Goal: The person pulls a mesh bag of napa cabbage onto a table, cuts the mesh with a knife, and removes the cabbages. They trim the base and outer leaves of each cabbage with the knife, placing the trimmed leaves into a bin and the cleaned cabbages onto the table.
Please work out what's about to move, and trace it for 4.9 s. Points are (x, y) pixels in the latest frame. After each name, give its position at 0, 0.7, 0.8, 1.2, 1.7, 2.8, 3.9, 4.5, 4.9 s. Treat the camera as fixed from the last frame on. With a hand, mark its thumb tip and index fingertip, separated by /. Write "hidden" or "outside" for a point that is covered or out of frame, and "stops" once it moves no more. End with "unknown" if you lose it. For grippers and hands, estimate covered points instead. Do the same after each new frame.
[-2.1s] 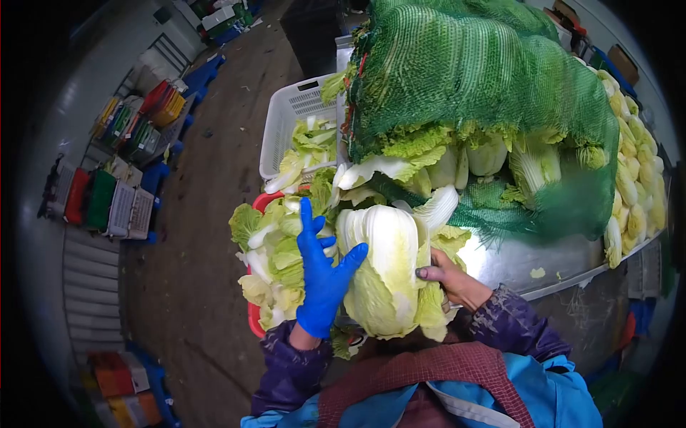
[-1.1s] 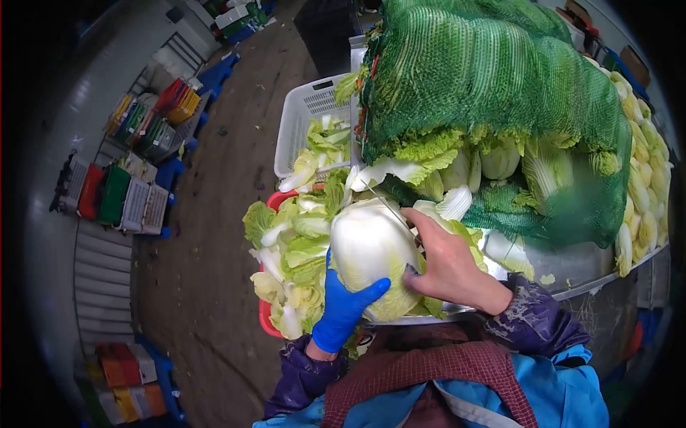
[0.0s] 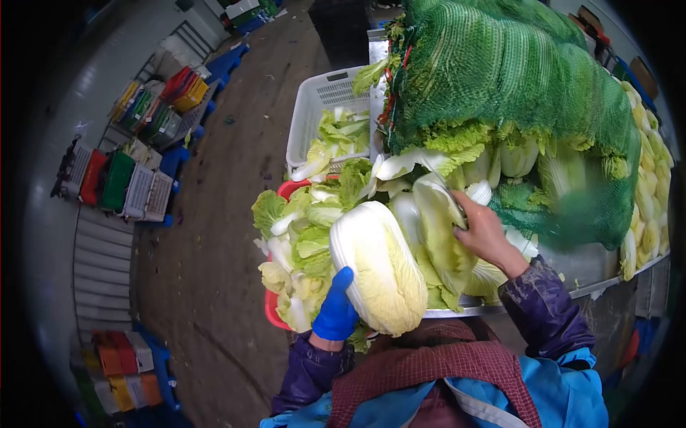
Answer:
curved knife: (449, 196) (417, 210) (431, 198) (402, 253) (371, 267) (392, 242) (456, 266) (588, 246) (664, 223)
napa cabbage: (378, 267) (380, 280) (366, 285) (330, 286) (316, 305) (310, 278) (359, 274) (612, 216) (664, 193)
left hand: (356, 272)/(360, 252) (369, 291)/(362, 254) (333, 285)/(358, 257) (297, 293)/(325, 252) (324, 291)/(322, 260) (290, 261)/(314, 242) (334, 244)/(380, 227) (553, 196)/(555, 190) (647, 202)/(628, 180)
right hand: (444, 232)/(448, 201) (421, 262)/(414, 210) (440, 249)/(430, 207) (386, 308)/(384, 273) (365, 292)/(362, 250) (373, 286)/(378, 246) (418, 305)/(422, 261) (568, 282)/(589, 226) (665, 222)/(652, 212)

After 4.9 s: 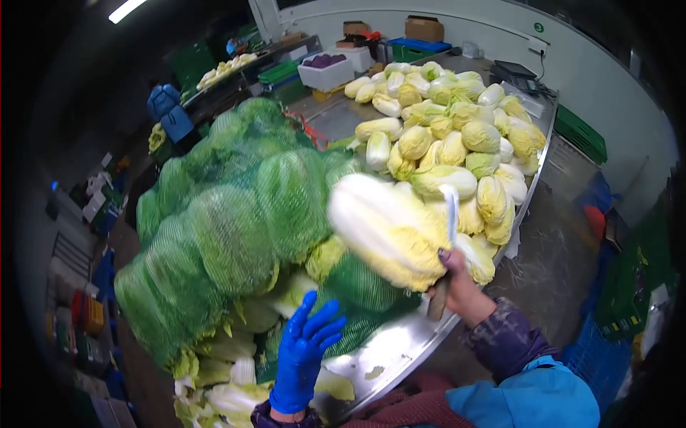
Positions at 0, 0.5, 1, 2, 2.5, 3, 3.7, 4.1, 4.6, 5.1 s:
curved knife: (449, 238) (455, 147) (341, 240) (345, 249) hidden hidden outside (249, 423) (254, 414) (259, 417)
napa cabbage: (390, 232) (474, 136) (448, 147) hidden hidden hidden hidden hidden hidden hidden
napa cabbage: (330, 260) (330, 260) (330, 260) (335, 278) (280, 329) (250, 397) outside (239, 425) outside outside
left hand: (304, 333)/(302, 296) (275, 363)/(270, 352) (328, 309)/(319, 298) (336, 281)/(335, 265) (308, 362)/(276, 333) outside/(259, 412) outside outside/(216, 412) outside/(237, 423) outside/(228, 412)
right hand: (440, 246)/(418, 244) (440, 130)/(441, 134) (355, 248)/(352, 235) (360, 274)/(341, 250) (333, 361)/(290, 334) (288, 427)/(256, 416) outside (246, 413)/(242, 401) (267, 426)/(249, 411) outside/(270, 420)

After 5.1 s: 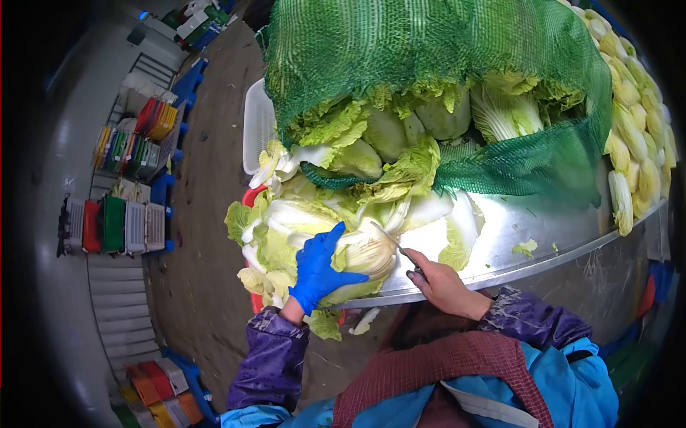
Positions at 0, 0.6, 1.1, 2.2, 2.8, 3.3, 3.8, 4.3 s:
curved knife: (394, 244) (420, 229) (421, 233) (414, 213) (440, 203) (438, 190) (453, 206) (400, 301)
napa cabbage: (348, 260) (378, 254) (379, 263) (377, 242) (407, 233) (405, 226) (362, 278) (378, 299)
left hand: (365, 277)/(341, 225) (391, 253)/(369, 218) (393, 272)/(363, 228) (364, 218)/(371, 202) (408, 256)/(398, 192) (409, 252)/(395, 183) (358, 308)/(349, 231) (391, 334)/(370, 261)
right hand: (411, 277)/(407, 252) (426, 249)/(430, 240) (426, 254)/(422, 244) (405, 263)/(420, 210) (418, 256)/(435, 204) (434, 246)/(433, 193) (448, 211)/(449, 190) (436, 276)/(433, 268)

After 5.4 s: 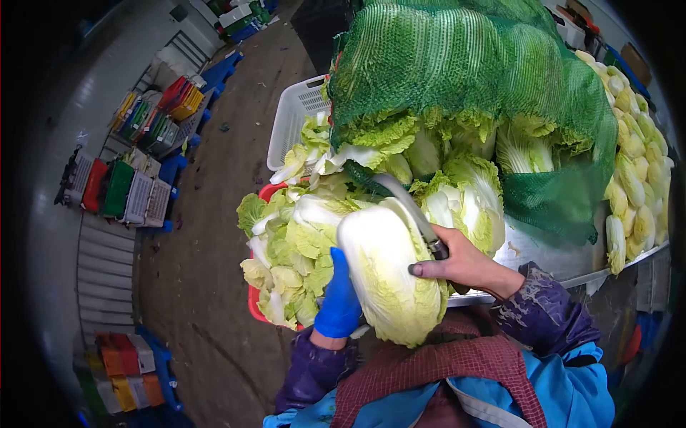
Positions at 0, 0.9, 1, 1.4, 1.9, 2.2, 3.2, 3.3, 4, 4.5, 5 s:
curved knife: (420, 219) (405, 246) (404, 237) (426, 220) (413, 247) (413, 228) (398, 240) (393, 240) (446, 208) (393, 216) (410, 245)
napa cabbage: (392, 273) (375, 274) (371, 278) (351, 284) (365, 272) (365, 278) (362, 276) (361, 276) (343, 290) (348, 290) (352, 264)
left hand: (328, 249)/(353, 224) (326, 259)/(347, 240) (336, 261)/(359, 248) (303, 265)/(353, 234) (335, 269)/(347, 250) (336, 273)/(350, 253) (327, 260)/(363, 247) unknown
right hand: (410, 273)/(405, 233) (403, 294)/(396, 258) (410, 281)/(404, 250) (421, 265)/(426, 233) (401, 301)/(400, 270) (416, 278)/(412, 253) (392, 292)/(395, 255) (391, 294)/(394, 256) (448, 224)/(442, 199) (393, 252)/(389, 223) (398, 288)/(401, 252)

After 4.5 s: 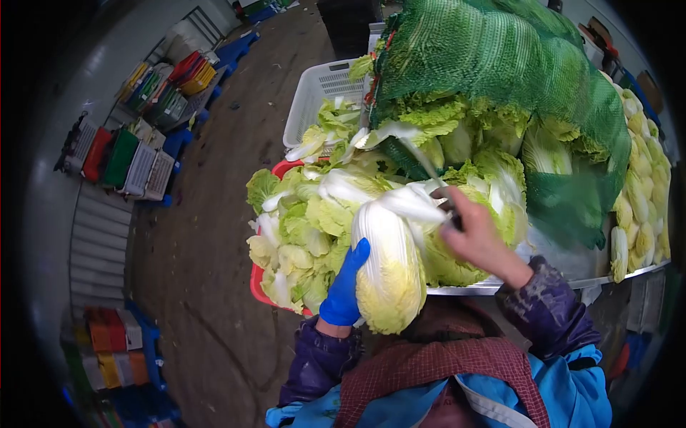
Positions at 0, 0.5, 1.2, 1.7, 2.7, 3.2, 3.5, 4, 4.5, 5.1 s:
curved knife: (443, 193) (459, 223) (623, 198) (651, 192) (475, 220) (403, 232) (364, 238) (310, 245) (354, 233) (539, 167)
napa cabbage: (388, 267) (397, 239) (605, 190) (664, 208) hidden hidden hidden hidden hidden hidden
bunch of loose cabbage leaves: hidden (464, 213) (464, 213) (464, 213) (402, 222) (297, 236) (257, 272) (303, 239) stops
left hand: (366, 244)/(375, 226) (358, 215)/(393, 206) (589, 188)/(575, 167) (543, 218)/(528, 205) (361, 204)/(344, 191) (280, 240)/(271, 226) (266, 281)/(255, 279) (299, 286)/(294, 282) (266, 271)/(264, 264) (474, 144)/(468, 130)
right hand: (441, 229)/(437, 199) (446, 266)/(446, 230) (621, 222)/(607, 204) (658, 176)/(655, 177) (468, 252)/(476, 206) (337, 261)/(326, 235) (305, 275)/(294, 263) (308, 264)/(310, 256) (358, 261)/(357, 246) (531, 191)/(529, 179)

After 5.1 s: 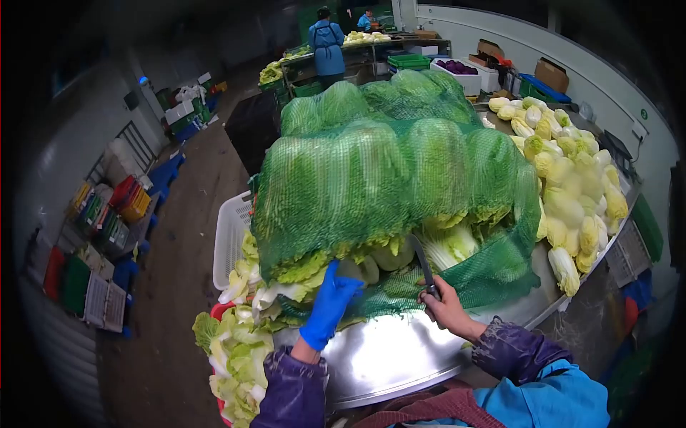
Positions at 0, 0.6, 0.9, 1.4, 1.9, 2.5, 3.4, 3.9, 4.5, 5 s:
curved knife: (426, 270) (420, 215) (413, 218) (419, 267) (383, 363) (350, 353) (347, 338) (387, 322) (329, 333) hidden
napa cabbage: (370, 187) (370, 187) (369, 187) (369, 256) (311, 367) (311, 369) (318, 347) (310, 358) (306, 367) (239, 376)
left hand: (348, 283)/(344, 266) (353, 230)/(336, 215) (356, 234)/(352, 223) (370, 290)/(355, 275) (289, 388)/(286, 376) (301, 386)/(299, 377) (304, 381)/(294, 360) (304, 365)/(286, 348) (305, 377)/(270, 360) (220, 384)/(187, 347)
right hand: (422, 297)/(418, 285) (410, 220)/(419, 219) (394, 229)/(399, 215) (397, 295)/(402, 279) (399, 380)/(398, 373) (364, 367)/(364, 360) (358, 362)/(346, 334) (390, 338)/(390, 327) (341, 350)/(339, 338) (342, 343)/(342, 333)

